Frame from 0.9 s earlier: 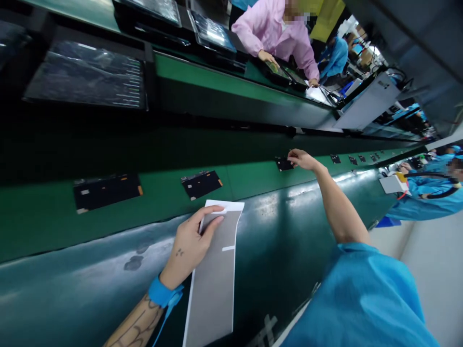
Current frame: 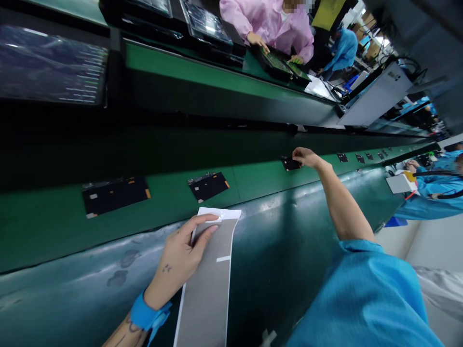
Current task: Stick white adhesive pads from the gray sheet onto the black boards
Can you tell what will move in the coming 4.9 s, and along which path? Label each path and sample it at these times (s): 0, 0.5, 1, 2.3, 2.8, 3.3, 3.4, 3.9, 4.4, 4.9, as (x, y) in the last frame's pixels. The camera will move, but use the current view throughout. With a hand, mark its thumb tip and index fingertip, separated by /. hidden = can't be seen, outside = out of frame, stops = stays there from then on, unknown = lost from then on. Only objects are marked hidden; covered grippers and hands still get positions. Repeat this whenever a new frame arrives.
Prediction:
small black board: (292, 163) (283, 165) (256, 174) stops
right hand: (291, 158)/(292, 156) (278, 170)/(279, 157) (234, 206)/(229, 199) (225, 221)/(222, 222) (268, 162)/(271, 163) (269, 163)/(270, 164) (269, 163)/(270, 163) (258, 177)/(258, 176) (231, 222)/(224, 219) (233, 218)/(226, 219)

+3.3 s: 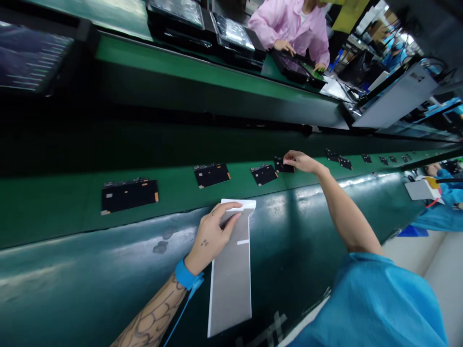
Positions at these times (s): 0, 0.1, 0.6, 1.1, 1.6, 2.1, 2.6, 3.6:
right hand: (284, 162)/(284, 162) (284, 162)/(285, 162) (275, 173)/(275, 172) (251, 210)/(246, 207) (252, 208)/(247, 208) (269, 191)/(267, 193) (291, 164)/(293, 165) (258, 199)/(255, 195)

